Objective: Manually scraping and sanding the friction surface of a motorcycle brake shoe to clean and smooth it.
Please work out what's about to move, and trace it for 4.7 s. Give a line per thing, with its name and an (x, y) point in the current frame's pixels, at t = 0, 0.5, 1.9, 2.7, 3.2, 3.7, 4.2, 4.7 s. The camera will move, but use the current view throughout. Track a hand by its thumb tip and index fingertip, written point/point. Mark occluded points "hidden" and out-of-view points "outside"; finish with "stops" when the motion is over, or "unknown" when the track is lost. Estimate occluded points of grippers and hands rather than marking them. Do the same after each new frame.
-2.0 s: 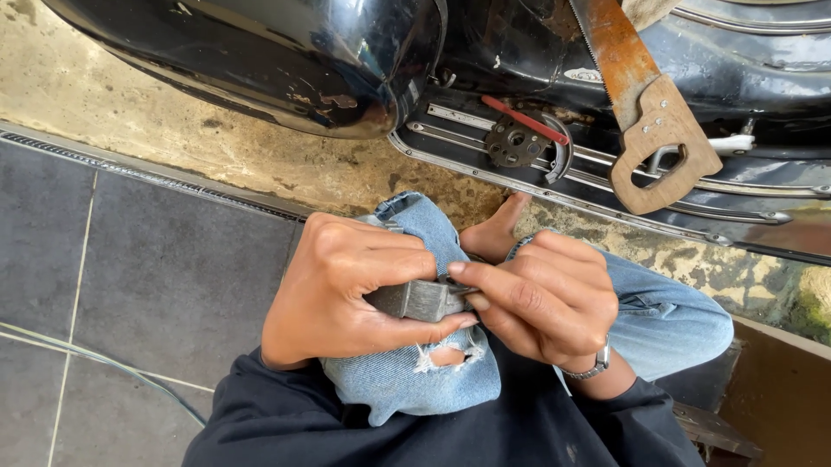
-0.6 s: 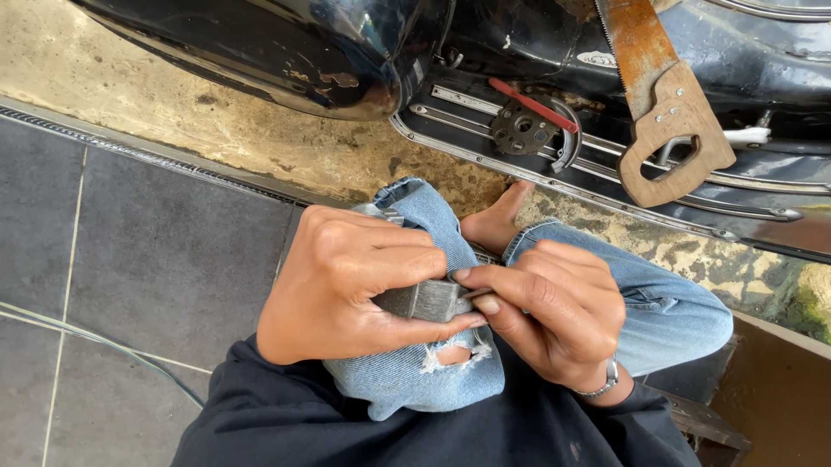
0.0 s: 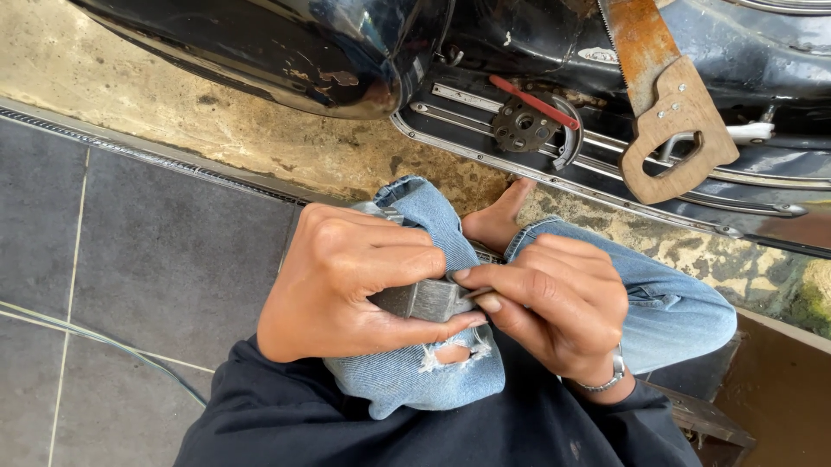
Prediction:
left hand: (472, 312)/(426, 288) (474, 314)/(426, 288) (479, 324)/(417, 294) (475, 332)/(412, 295) (474, 331)/(411, 295) (475, 329)/(405, 295) (474, 320)/(403, 291) (478, 328)/(395, 293)
right hand: (468, 292)/(468, 273) (466, 288)/(465, 272) (468, 279)/(482, 289) (474, 267)/(481, 289) (474, 284)/(482, 296) (481, 263)/(486, 295) (490, 246)/(480, 292) (496, 253)/(489, 294)

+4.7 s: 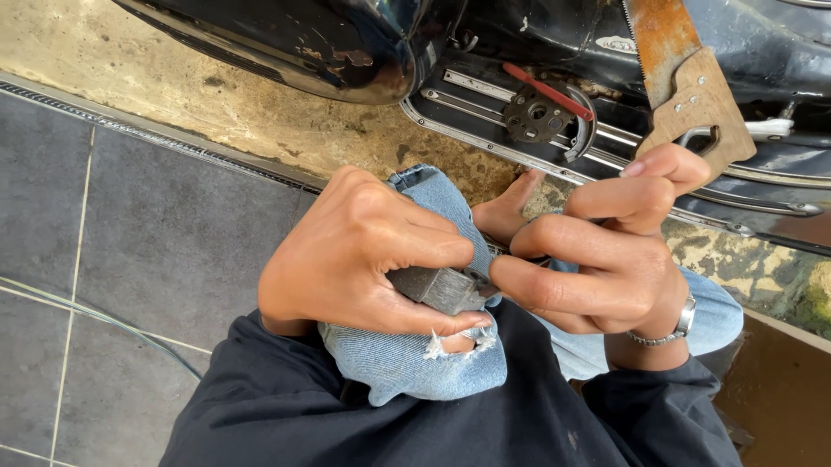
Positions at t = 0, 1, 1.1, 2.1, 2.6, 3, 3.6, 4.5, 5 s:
grey metal brake shoe: (440, 288) (436, 287) (437, 286) (434, 275) (512, 386) (497, 322) hidden (618, 219) (598, 268)
thin metal scraper blade: (488, 289) (484, 288) (487, 287) (586, 270) (656, 368) (624, 318) hidden (695, 197) (659, 243)
left hand: (486, 313)/(402, 274) (479, 307)/(400, 271) (480, 310)/(411, 272) (484, 304)/(428, 276) (579, 432)/(524, 386) (536, 371)/(480, 329) unknown
right hand: (507, 237)/(498, 279) (508, 220)/(495, 274) (510, 228)/(502, 280) (553, 250)/(543, 254) (609, 338)/(659, 329) (575, 302)/(604, 294) (747, 164)/(708, 164) (691, 211)/(702, 159) (657, 259)/(670, 229)

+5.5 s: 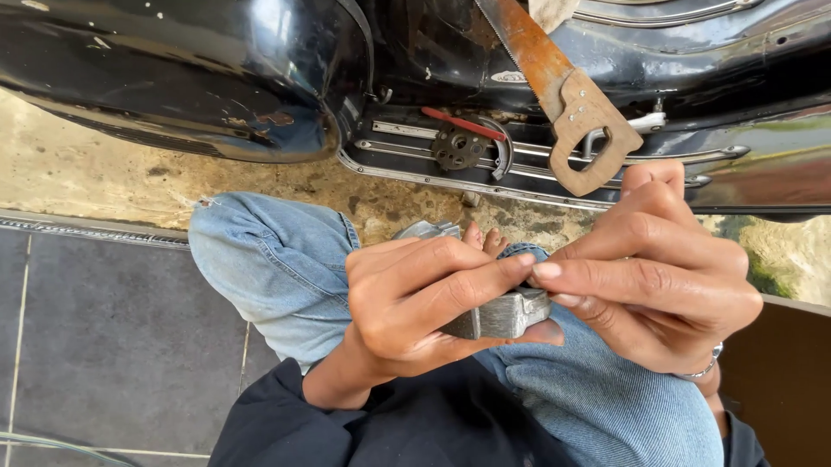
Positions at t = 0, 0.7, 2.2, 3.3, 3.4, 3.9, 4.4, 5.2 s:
grey metal brake shoe: (499, 315) (475, 322) (481, 324) (477, 312) (477, 314) (472, 319) (457, 300) (456, 303)
thin metal scraper blade: (540, 288) (546, 286) (519, 285) (504, 280) (502, 277) (506, 277) hidden hidden
left hand: (556, 318)/(525, 263) (535, 321)/(491, 272) (533, 320)/(497, 274) (528, 301)/(488, 259) (531, 304)/(489, 261) (531, 309)/(483, 266) (507, 287)/(476, 261) (511, 291)/(475, 263)
right hand: (546, 292)/(548, 272) (545, 271)/(549, 270) (536, 293)/(533, 293) (516, 285)/(506, 274) (513, 282)/(504, 269) (521, 284)/(516, 272) (493, 284)/(478, 260) (492, 282)/(477, 269)

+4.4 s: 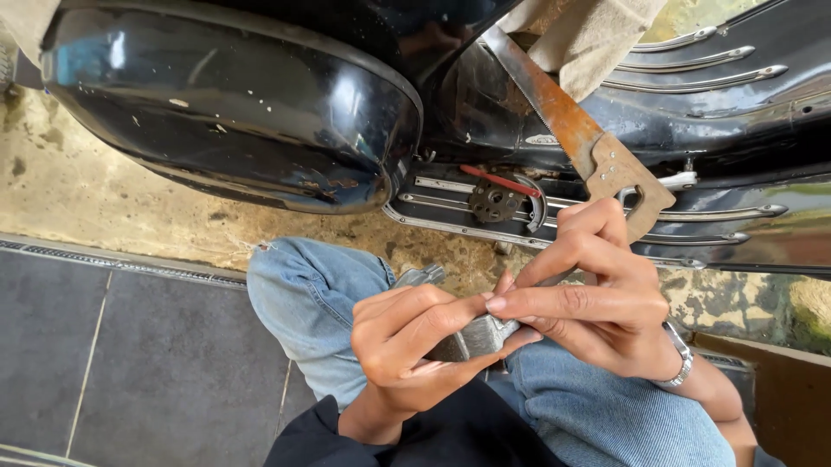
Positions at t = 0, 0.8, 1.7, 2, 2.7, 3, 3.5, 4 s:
right hand: (507, 325)/(494, 303) (506, 323)/(493, 311) (509, 306)/(500, 296) (513, 305)/(503, 297) (505, 310)/(497, 304) (507, 309)/(496, 302) (505, 318)/(494, 307) (505, 310)/(492, 298)

